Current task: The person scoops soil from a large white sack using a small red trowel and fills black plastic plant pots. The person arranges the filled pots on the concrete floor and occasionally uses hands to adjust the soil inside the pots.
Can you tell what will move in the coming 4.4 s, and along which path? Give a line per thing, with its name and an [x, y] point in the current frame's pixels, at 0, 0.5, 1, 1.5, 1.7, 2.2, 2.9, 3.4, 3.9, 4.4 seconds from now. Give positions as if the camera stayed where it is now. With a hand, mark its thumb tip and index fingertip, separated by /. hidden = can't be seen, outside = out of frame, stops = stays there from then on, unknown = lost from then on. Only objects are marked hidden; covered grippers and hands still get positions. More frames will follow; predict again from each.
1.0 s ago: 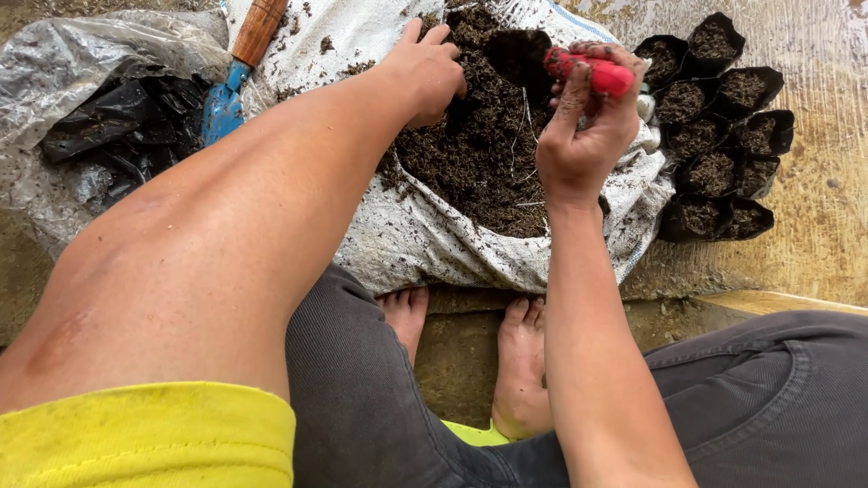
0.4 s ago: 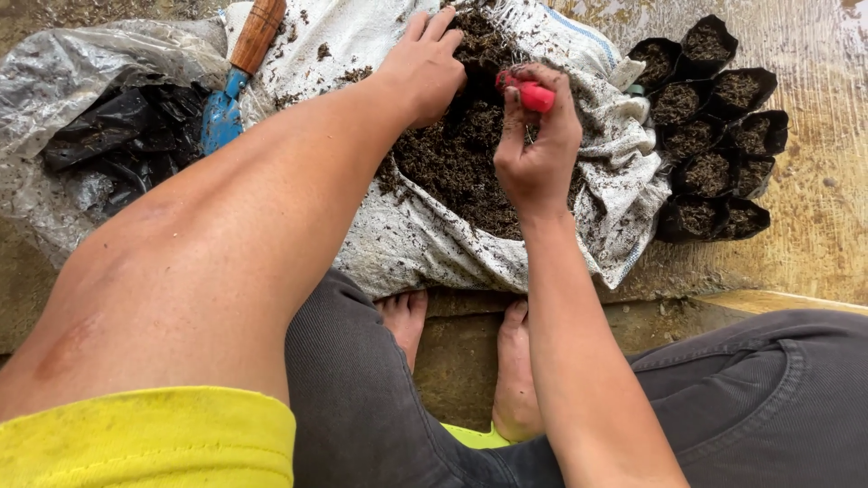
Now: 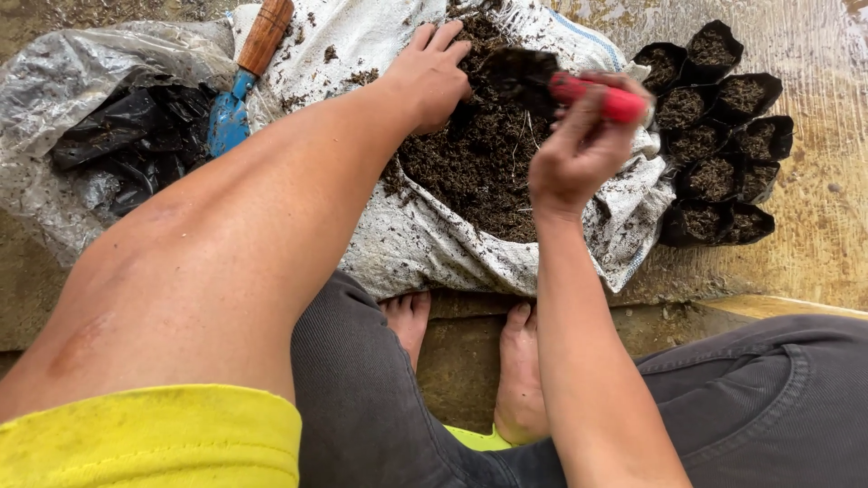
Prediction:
small trowel with red handle: [559, 84] [534, 144] [504, 183] stops
black plastic plant pot: [480, 60] [485, 67] [483, 70] [482, 71] [486, 69] [525, 112] [510, 114] [505, 108] stops
left hand: [439, 106]/[468, 103] [459, 107]/[445, 112] [452, 105]/[434, 118] [449, 102]/[436, 119] [455, 101]/[438, 113] [487, 118]/[482, 123] [478, 127]/[458, 137] [471, 114]/[450, 124] [468, 116]/[443, 124] [479, 113]/[459, 111]
right hand: [593, 92]/[591, 84] [516, 136]/[538, 141] [481, 95]/[487, 81] [489, 91]/[490, 87] [483, 89]/[491, 98] [546, 134]/[558, 155] [528, 128]/[531, 153] [518, 128]/[529, 147] [509, 127]/[513, 144] [516, 124]/[525, 131]

